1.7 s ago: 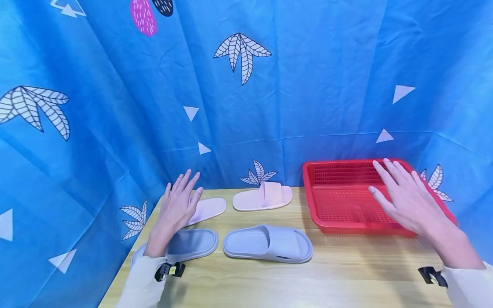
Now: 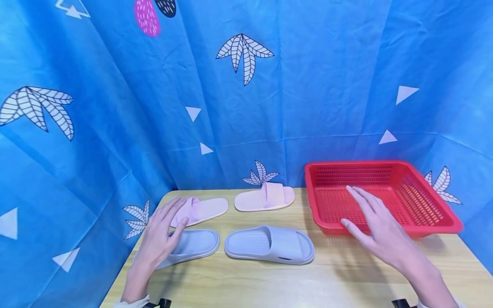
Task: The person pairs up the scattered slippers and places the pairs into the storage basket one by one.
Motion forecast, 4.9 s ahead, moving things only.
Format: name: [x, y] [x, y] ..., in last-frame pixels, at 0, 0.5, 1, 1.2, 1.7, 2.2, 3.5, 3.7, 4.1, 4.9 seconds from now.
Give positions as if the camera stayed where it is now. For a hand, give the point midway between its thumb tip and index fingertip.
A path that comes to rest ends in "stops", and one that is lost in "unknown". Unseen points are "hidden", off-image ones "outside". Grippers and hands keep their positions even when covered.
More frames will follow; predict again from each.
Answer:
left hand: [183, 210] [178, 219] [174, 225] [172, 227] [167, 231] [169, 238] [170, 249] stops
right hand: [342, 207] [328, 214] [315, 222] [311, 225] [299, 229] [288, 233] [275, 247] [274, 247] [274, 247] [274, 242]

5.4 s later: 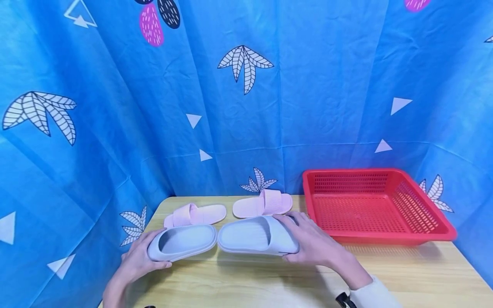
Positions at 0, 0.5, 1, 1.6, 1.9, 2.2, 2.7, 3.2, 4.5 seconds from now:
gray slide slipper: [178, 243] [182, 233] [186, 223] [195, 210] [201, 203] [202, 202] [203, 198] [205, 198] [208, 195]
gray slide slipper: [264, 236] [274, 224] [280, 216] [291, 203] [301, 199] [305, 197] [312, 194] stops
left hand: [165, 248] [167, 237] [171, 228] [179, 215] [184, 209] [186, 206] [186, 203] [187, 203] [190, 202]
right hand: [274, 238] [288, 228] [295, 220] [305, 210] [315, 206] [322, 204] [334, 201] [338, 200] [339, 200]

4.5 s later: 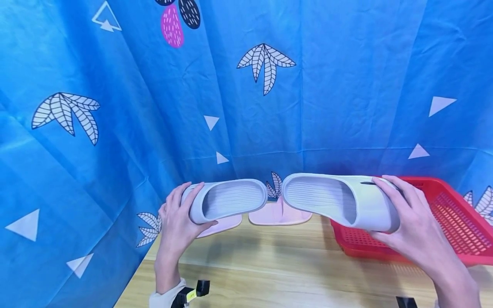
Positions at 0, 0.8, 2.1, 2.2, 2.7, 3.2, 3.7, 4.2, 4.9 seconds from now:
gray slide slipper: [224, 199] [228, 201] [235, 203] [235, 203] [238, 204] [241, 205] stops
gray slide slipper: [341, 200] [334, 206] [326, 210] [326, 211] [321, 210] [318, 212] [313, 213] [309, 214] [304, 214]
left hand: [206, 205] [210, 206] [222, 208] [222, 208] [224, 209] [228, 210] [230, 210] [232, 211] [235, 212]
right hand: [370, 210] [356, 214] [352, 218] [351, 218] [348, 220] [344, 221] [333, 221] stops

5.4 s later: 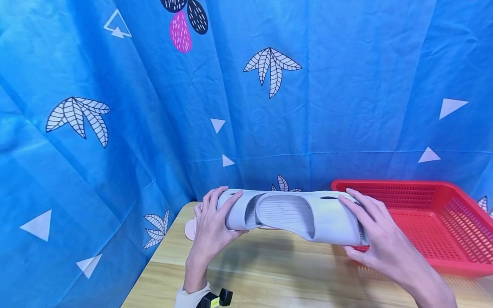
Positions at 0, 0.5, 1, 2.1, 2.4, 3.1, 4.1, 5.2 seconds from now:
gray slide slipper: [248, 210] [248, 212] [250, 214] [252, 217] [252, 217] [257, 218] [266, 222] [269, 224]
gray slide slipper: [310, 216] [307, 217] [304, 219] [302, 222] [302, 221] [302, 222] [299, 225] [299, 226]
left hand: [242, 213] [246, 215] [250, 216] [253, 219] [254, 219] [260, 220] [269, 223] [272, 224]
right hand: [334, 221] [335, 225] [329, 227] [328, 229] [327, 229] [324, 230] [315, 231] [312, 231]

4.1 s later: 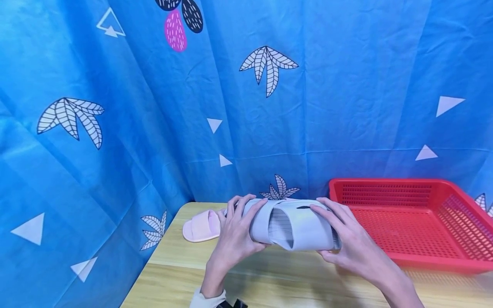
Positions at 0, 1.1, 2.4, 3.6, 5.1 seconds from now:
right hand: [313, 231] [310, 231] [333, 229] [378, 246] [403, 259]

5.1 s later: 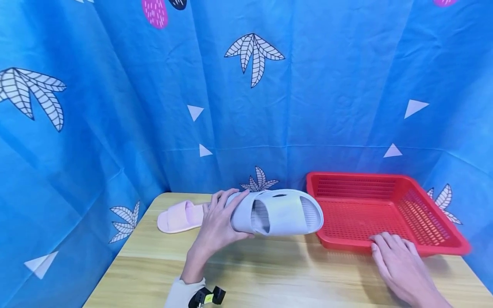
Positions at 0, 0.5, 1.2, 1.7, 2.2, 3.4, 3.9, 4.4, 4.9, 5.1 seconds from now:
gray slide slipper: [247, 213] [254, 213] [276, 197] [301, 190] [326, 188] [351, 210] [356, 217] [356, 224] stops
gray slide slipper: [280, 212] [288, 211] [308, 186] [334, 178] [362, 177] [380, 211] [384, 219] [390, 226] stops
left hand: [249, 215] [254, 214] [273, 197] [295, 189] [319, 186] [340, 206] [343, 215] [344, 225] [342, 225] [341, 220]

